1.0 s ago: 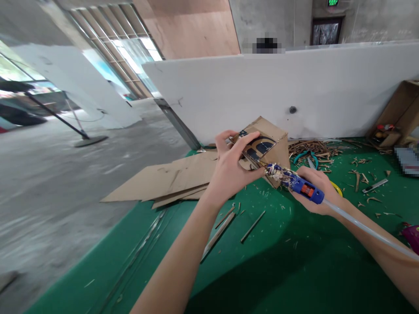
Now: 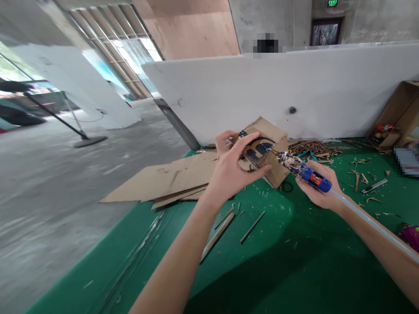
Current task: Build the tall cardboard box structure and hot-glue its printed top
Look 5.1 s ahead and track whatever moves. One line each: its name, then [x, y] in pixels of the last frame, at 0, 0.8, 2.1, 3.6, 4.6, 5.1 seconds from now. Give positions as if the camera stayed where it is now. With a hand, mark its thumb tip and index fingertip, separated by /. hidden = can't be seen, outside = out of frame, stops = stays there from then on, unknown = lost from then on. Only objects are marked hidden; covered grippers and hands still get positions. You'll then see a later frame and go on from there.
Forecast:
tall cardboard box with printed top: [266, 152] [267, 152] [268, 152] [292, 179] stops
blue hot glue gun with glue stick: [308, 174] [313, 169] [317, 165] [339, 134] [348, 131] [349, 132]
left hand: [268, 166]/[261, 137] [267, 167]/[261, 136] [268, 167]/[258, 135] [283, 196]/[268, 130] [281, 198]/[269, 133] [281, 196]/[271, 135]
right hand: [297, 181]/[305, 181] [301, 175]/[311, 179] [302, 171]/[310, 174] [313, 148]/[317, 140] [315, 147]/[321, 139] [316, 148]/[323, 140]

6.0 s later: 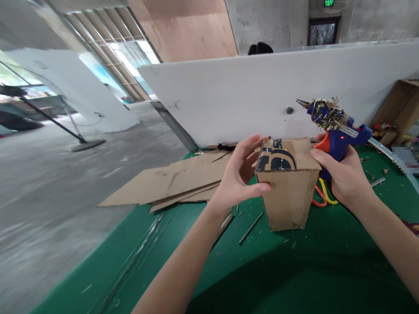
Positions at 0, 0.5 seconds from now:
tall cardboard box with printed top: [287, 182] [271, 201]
left hand: [269, 193]/[263, 137] [244, 157]/[263, 155]
right hand: [309, 148]/[316, 140] [320, 138]/[321, 139]

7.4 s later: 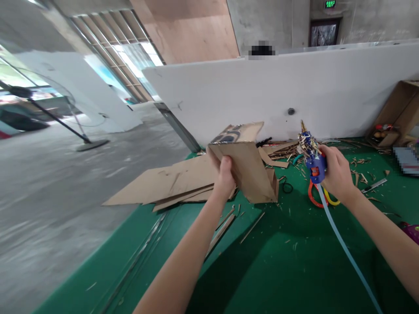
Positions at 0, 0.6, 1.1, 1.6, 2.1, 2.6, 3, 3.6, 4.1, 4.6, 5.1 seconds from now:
tall cardboard box with printed top: hidden [243, 165] [243, 165] [243, 165] [243, 165] [243, 165] [256, 169] [269, 180] [277, 179] [287, 189] [283, 188]
blue hot glue gun with glue stick: [313, 160] [309, 153] [308, 151] [306, 150] [305, 152] [313, 151] [310, 154] [302, 171] [294, 172] [294, 174] [293, 177]
right hand: [317, 162]/[312, 148] [311, 162]/[311, 145] [313, 159]/[314, 143] [312, 160]/[312, 144] [310, 163]/[310, 145] [308, 160]/[310, 154] [300, 166]/[303, 162] [287, 180]/[281, 181] [276, 182]/[284, 198] [278, 179]/[282, 202] [277, 181]/[281, 209]

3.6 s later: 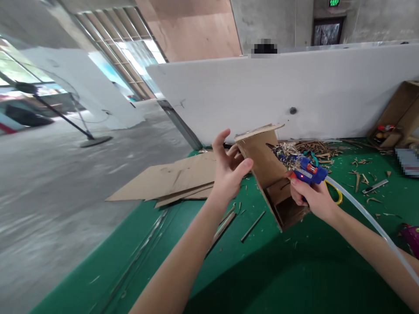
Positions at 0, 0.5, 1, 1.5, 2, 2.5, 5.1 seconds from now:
tall cardboard box with printed top: [272, 177] [279, 177] [289, 187] [285, 185] [287, 183] [289, 185] [267, 229]
blue hot glue gun with glue stick: [304, 169] [296, 170] [296, 172] [295, 175] [297, 181] [295, 183] [288, 183]
left hand: [252, 160]/[232, 131] [261, 174]/[251, 141] [260, 182]/[259, 148] [260, 181]/[257, 145] [258, 177]/[254, 145] [262, 179]/[256, 145] [268, 159]/[267, 162]
right hand: [289, 178]/[283, 179] [278, 179]/[285, 196] [280, 177]/[283, 199] [280, 178]/[283, 207] [279, 184]/[279, 198] [274, 190]/[279, 204] [296, 187]/[298, 179]

